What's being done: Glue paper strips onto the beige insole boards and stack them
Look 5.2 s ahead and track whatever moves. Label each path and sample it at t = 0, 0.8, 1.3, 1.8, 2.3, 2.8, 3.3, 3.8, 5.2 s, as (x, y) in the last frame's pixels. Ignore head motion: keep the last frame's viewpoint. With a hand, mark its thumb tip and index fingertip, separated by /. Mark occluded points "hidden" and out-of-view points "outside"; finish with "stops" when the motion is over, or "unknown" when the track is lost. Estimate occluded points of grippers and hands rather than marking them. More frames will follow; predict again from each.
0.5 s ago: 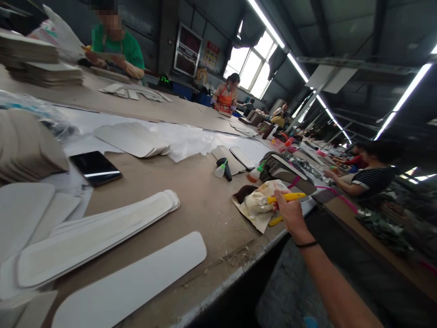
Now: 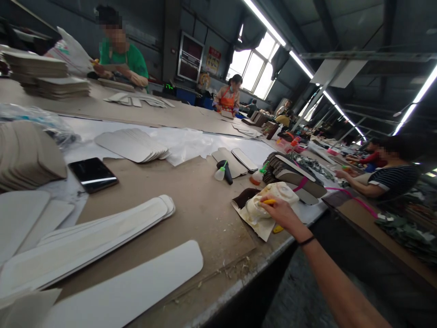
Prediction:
yellow-handled glue brush: (268, 202) (174, 273) (126, 296) (197, 248) (205, 244) (186, 265) (214, 244) (147, 280) (169, 259)
right hand: (261, 204)/(261, 204) (173, 263)/(174, 266) (118, 284)/(128, 288) (187, 244)/(194, 247) (196, 243)/(197, 248) (177, 263)/(178, 266) (202, 239)/(210, 240) (122, 283)/(129, 294) (135, 283)/(157, 279)

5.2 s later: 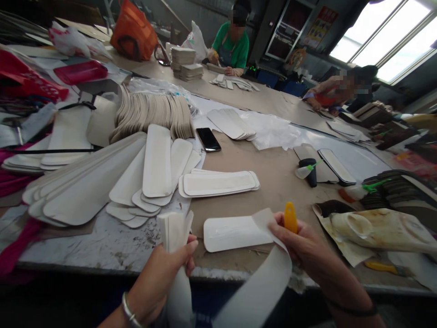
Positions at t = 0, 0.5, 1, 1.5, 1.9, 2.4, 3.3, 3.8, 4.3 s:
white insole board: (240, 232) (240, 232) (240, 232) (240, 232) (240, 232) (240, 232) (248, 235) (224, 228) (219, 184)
yellow-handled glue brush: (291, 223) (224, 220) (219, 223) (230, 229) (281, 222) (272, 219) (303, 225) (286, 224) (265, 175)
bundle of paper strips: (176, 264) (187, 254) (189, 255) (189, 255) (191, 244) (194, 235) (186, 251) (152, 251) (144, 214)
single paper strip: (263, 278) (243, 271) (244, 268) (250, 256) (237, 235) (237, 236) (248, 235) (224, 228) (219, 184)
left hand: (202, 239)/(197, 243) (213, 230)/(201, 242) (211, 230)/(201, 246) (212, 235)/(204, 255) (211, 236)/(199, 259) (213, 239)/(197, 261) (210, 235)/(200, 249) (175, 229)/(164, 241) (172, 204)/(168, 208)
right hand: (267, 225)/(271, 232) (221, 229)/(223, 233) (219, 231)/(218, 232) (235, 237)/(239, 238) (278, 226)/(278, 229) (274, 225)/(274, 224) (284, 223)/(294, 234) (276, 206)/(278, 222) (257, 177)/(260, 181)

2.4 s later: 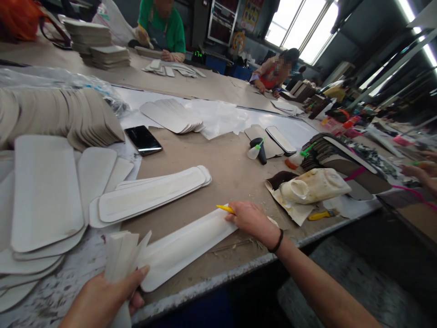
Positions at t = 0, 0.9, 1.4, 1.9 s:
white insole board: (188, 249) (192, 245) (146, 257) (163, 191)
yellow-handled glue brush: (227, 210) (250, 210) (226, 219) (212, 167)
bundle of paper strips: (122, 273) (88, 315) outside outside
single paper strip: (188, 246) (192, 245) (146, 257) (163, 191)
left hand: (152, 266)/(132, 305) (132, 272)/(123, 295) (40, 305)/(34, 325) (39, 261)/(65, 256)
right hand: (228, 216)/(230, 215) (231, 214)/(244, 220) (209, 204)/(222, 217) (204, 171)/(209, 174)

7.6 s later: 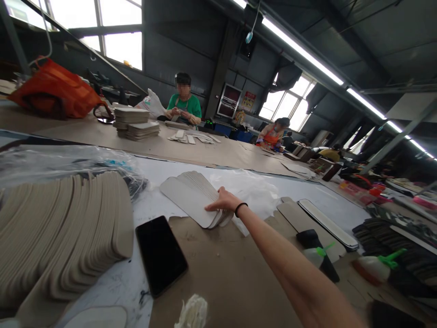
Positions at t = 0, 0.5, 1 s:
stack of beige insole boards: (196, 199) (206, 215) outside
right hand: (205, 210)/(216, 194) (222, 229)/(227, 212) outside

